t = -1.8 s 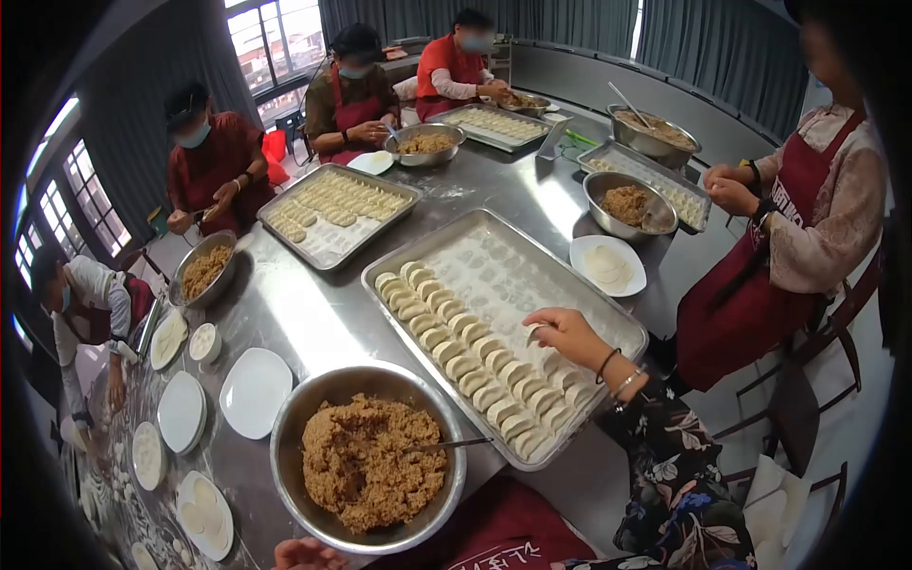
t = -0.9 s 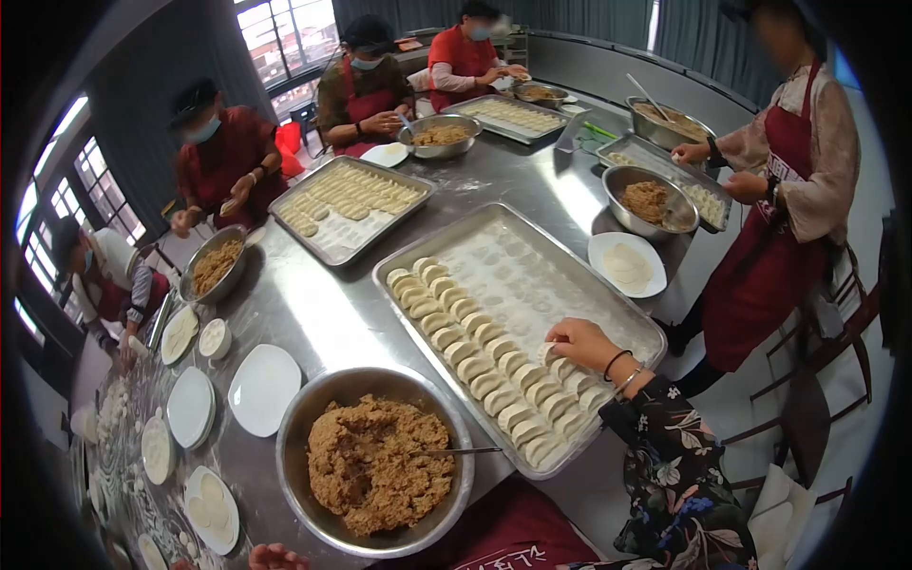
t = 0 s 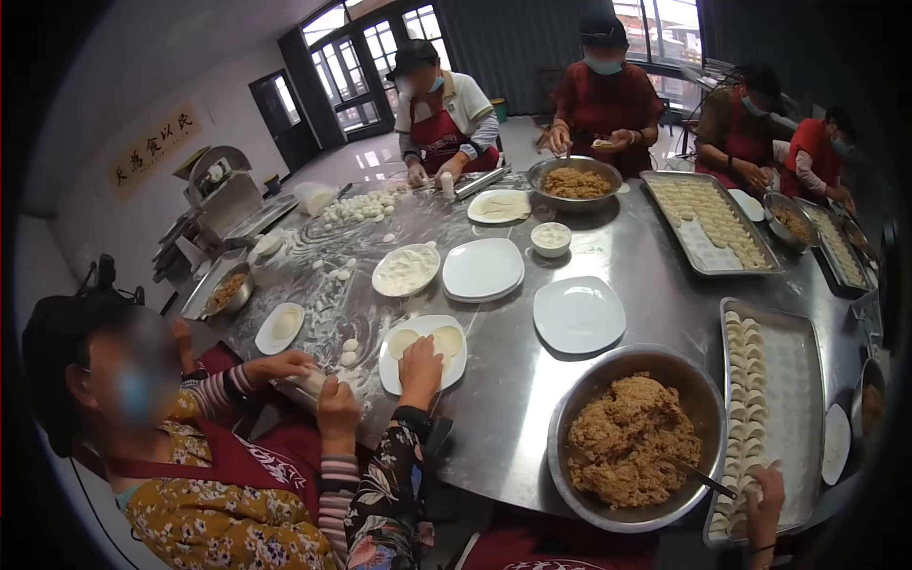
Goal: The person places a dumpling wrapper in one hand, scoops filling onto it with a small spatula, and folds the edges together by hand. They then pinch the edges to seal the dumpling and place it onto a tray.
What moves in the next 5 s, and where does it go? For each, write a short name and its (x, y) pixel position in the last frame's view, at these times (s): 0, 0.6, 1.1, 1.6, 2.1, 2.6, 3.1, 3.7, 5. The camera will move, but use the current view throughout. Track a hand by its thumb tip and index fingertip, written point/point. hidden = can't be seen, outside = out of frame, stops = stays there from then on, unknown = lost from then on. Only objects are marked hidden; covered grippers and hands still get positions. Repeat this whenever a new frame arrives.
small metal spatula: (708, 482) (708, 482) (694, 475) (718, 458) (695, 460) (693, 458) (696, 450) (690, 442) (607, 491)
round dumpling wrapper: (432, 342) (431, 350) (443, 354) (448, 356) (482, 426) (487, 458) (522, 469) (544, 477) (616, 467)
left hand: (440, 357)/(429, 340) (431, 357)/(429, 345) (436, 351)/(431, 346) (434, 349)/(429, 348) (456, 412)/(454, 414) (464, 456)/(473, 445) (496, 467)/(499, 449) (516, 474)/(523, 456) (567, 457)/(610, 447)
right hand: (752, 497)/(757, 480) (723, 519)/(738, 493) (704, 492)/(707, 480) (725, 469)/(727, 460) (705, 469)/(705, 461) (714, 465)/(707, 459) (715, 454)/(708, 448) (716, 447)/(708, 443) (618, 547)/(613, 533)

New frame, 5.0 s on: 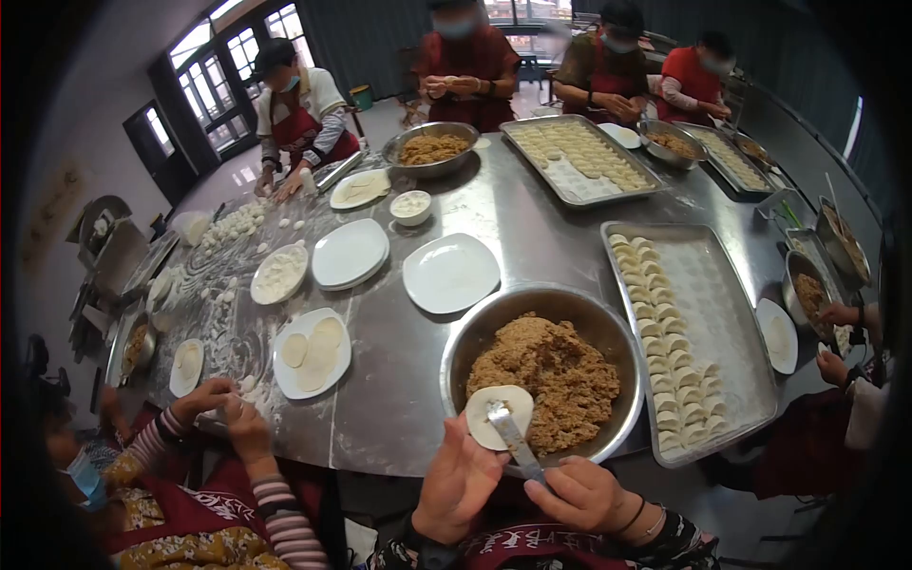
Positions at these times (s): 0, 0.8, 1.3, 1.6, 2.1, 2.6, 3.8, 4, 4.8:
small metal spatula: (516, 442) (578, 364) (577, 398) (586, 312) (597, 361) (593, 384) (598, 409) (595, 404) (529, 452)
round dumpling wrapper: (499, 416) (416, 429) (425, 434) (413, 434) (436, 430) (445, 442) (470, 451) (477, 442) (485, 429)
left hand: (447, 417)/(500, 396) (374, 437)/(402, 417) (385, 437)/(413, 419) (373, 437)/(398, 423) (391, 432)/(423, 410) (403, 443)/(432, 424) (428, 448)/(455, 430) (433, 442)/(465, 420) (427, 433)/(481, 407)
right hand: (551, 497)/(535, 485) (614, 395)/(606, 380) (604, 420)/(595, 408) (620, 327)/(611, 320) (651, 360)/(641, 355) (630, 405)/(624, 393) (637, 398)/(627, 397) (642, 405)/(629, 401) (586, 492)/(571, 484)

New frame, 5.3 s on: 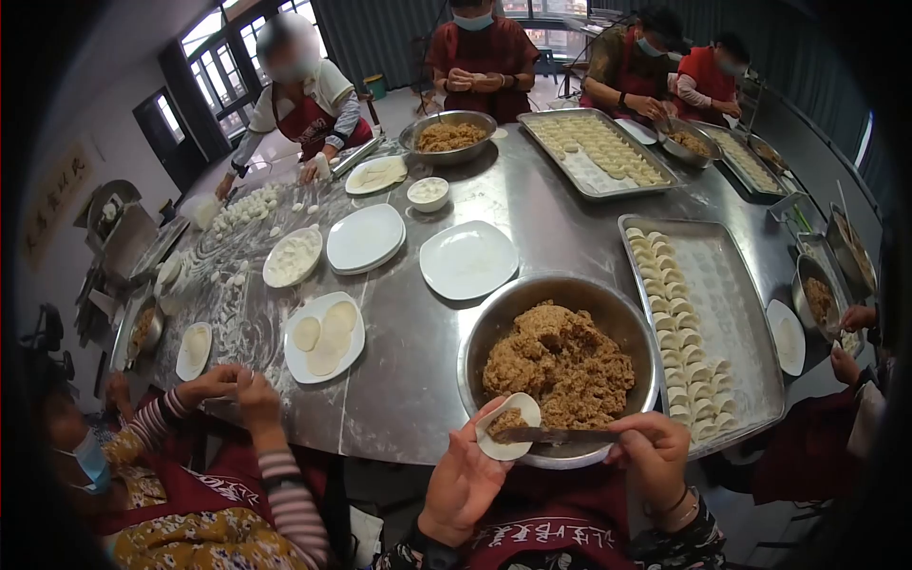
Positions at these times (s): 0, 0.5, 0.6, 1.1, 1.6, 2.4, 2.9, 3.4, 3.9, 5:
small metal spatula: (559, 435) (578, 417) (576, 422) (624, 401) (638, 412) (646, 409) stops
round dumpling wrapper: (507, 426) (511, 437) (508, 434) (480, 426) (503, 438) (564, 451) (561, 459) (548, 450) stops
left hand: (451, 428)/(504, 402) (455, 426)/(511, 409) (455, 426)/(508, 408) (436, 426)/(475, 402) (464, 435)/(494, 407) (547, 457)/(568, 429) (568, 471)/(571, 440) (545, 471)/(545, 430) (554, 465)/(552, 433) (550, 465)/(551, 443)
right hand: (625, 432)/(613, 426) (642, 400)/(630, 401) (641, 408)/(629, 407) (674, 406)/(667, 403) (653, 430)/(654, 414) (576, 471)/(580, 462) (575, 461)/(583, 451) (575, 459)/(580, 444) (569, 462)/(582, 449) (569, 466)/(576, 456)

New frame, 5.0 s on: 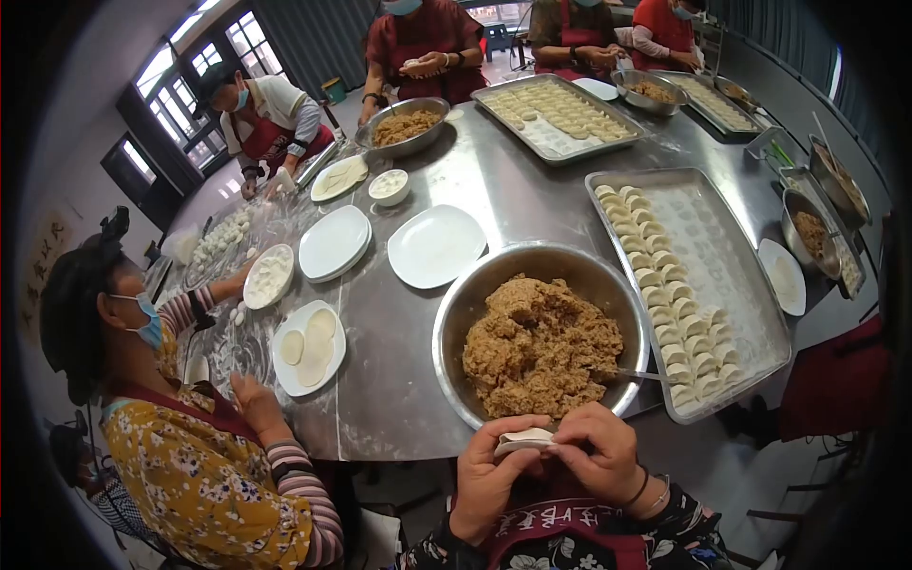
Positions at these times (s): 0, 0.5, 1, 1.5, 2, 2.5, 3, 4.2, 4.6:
round dumpling wrapper: (527, 440) (537, 447) (547, 447) (542, 433) (549, 441) (546, 432) (546, 437) (548, 439) (554, 446)
left hand: (533, 449)/(531, 425) (540, 452)/(540, 418) (544, 452)/(554, 430) (536, 443)/(536, 408) (547, 449)/(556, 421) (543, 441)/(525, 390) (551, 447)/(555, 422) (552, 446)/(551, 408) (552, 446)/(557, 417)

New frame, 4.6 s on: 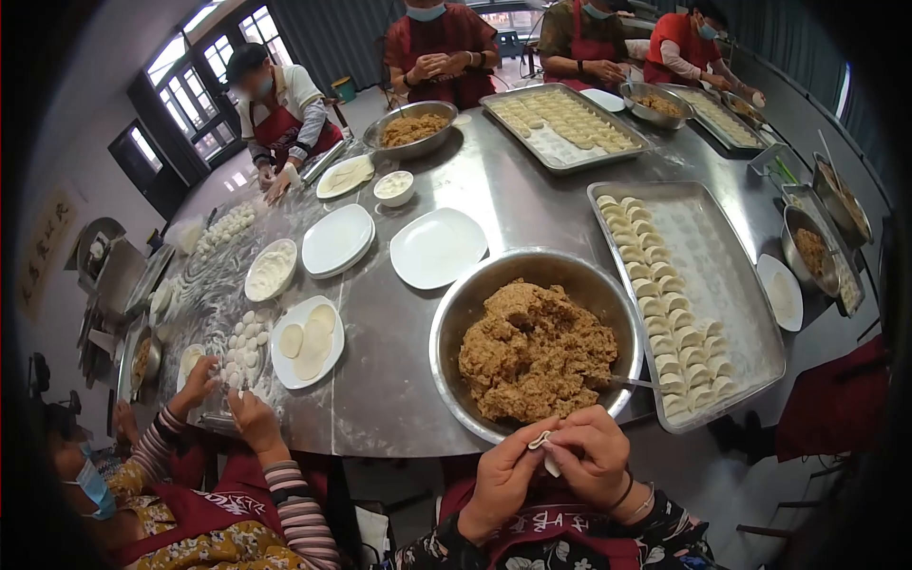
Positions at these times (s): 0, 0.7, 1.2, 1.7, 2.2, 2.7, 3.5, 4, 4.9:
round dumpling wrapper: (544, 447) (548, 438) (558, 449) (555, 452) (559, 458) (548, 440) (563, 436) (561, 434) (552, 460)
left hand: (543, 447)/(549, 419) (548, 457)/(539, 408) (546, 457)/(547, 414) (549, 459)/(539, 405) (558, 459)/(554, 417) (559, 448)/(552, 420) (527, 430)/(558, 406) (515, 429)/(561, 407) (533, 425)/(581, 418)
right hand: (547, 445)/(554, 436) (550, 436)/(558, 426) (549, 445)/(554, 424) (548, 455)/(549, 433) (552, 460)/(549, 442) (561, 440)/(556, 431) (574, 428)/(566, 413) (574, 430)/(574, 407) (555, 453)/(548, 440)

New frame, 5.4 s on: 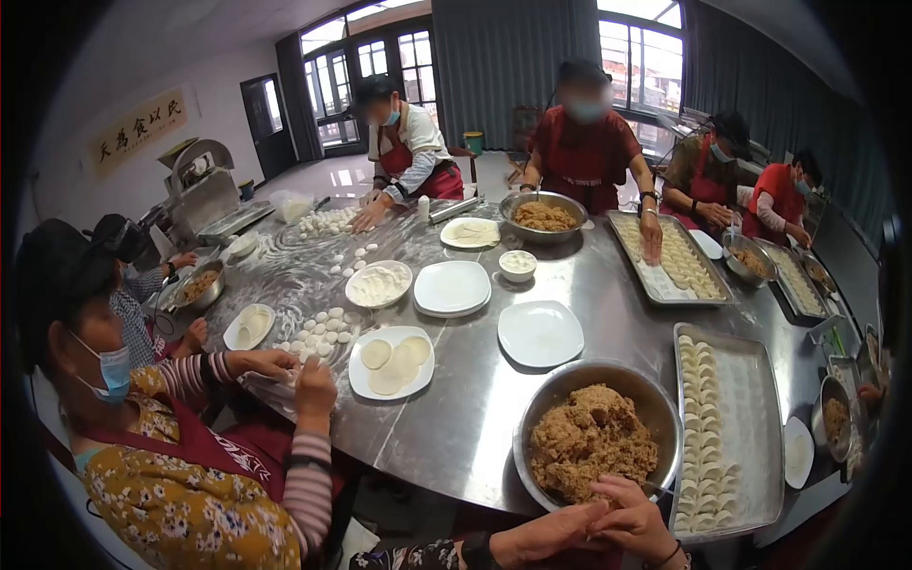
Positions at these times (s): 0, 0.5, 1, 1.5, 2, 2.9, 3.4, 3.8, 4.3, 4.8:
round dumpling wrapper: (594, 530) hidden hidden hidden hidden (617, 505) (613, 503) (613, 507) (604, 512) (599, 513)
left hand: (600, 501)/(620, 520) (617, 505)/(638, 512) (610, 508)/(630, 516) (611, 504)/(633, 504) (608, 496)/(637, 492) (597, 484)/(630, 482) (592, 483)/(622, 480) (592, 485)/(625, 477) (589, 479)/(624, 486) (596, 476)/(629, 489)
right hand: (594, 535)/(592, 526) (599, 546)/(599, 535) (601, 544)/(599, 532) (614, 526)/(609, 523) (617, 516)/(615, 512) (635, 498)/(627, 483) (631, 492)/(623, 481) (628, 498)/(623, 483) (615, 506)/(609, 492) (607, 514)/(604, 500)

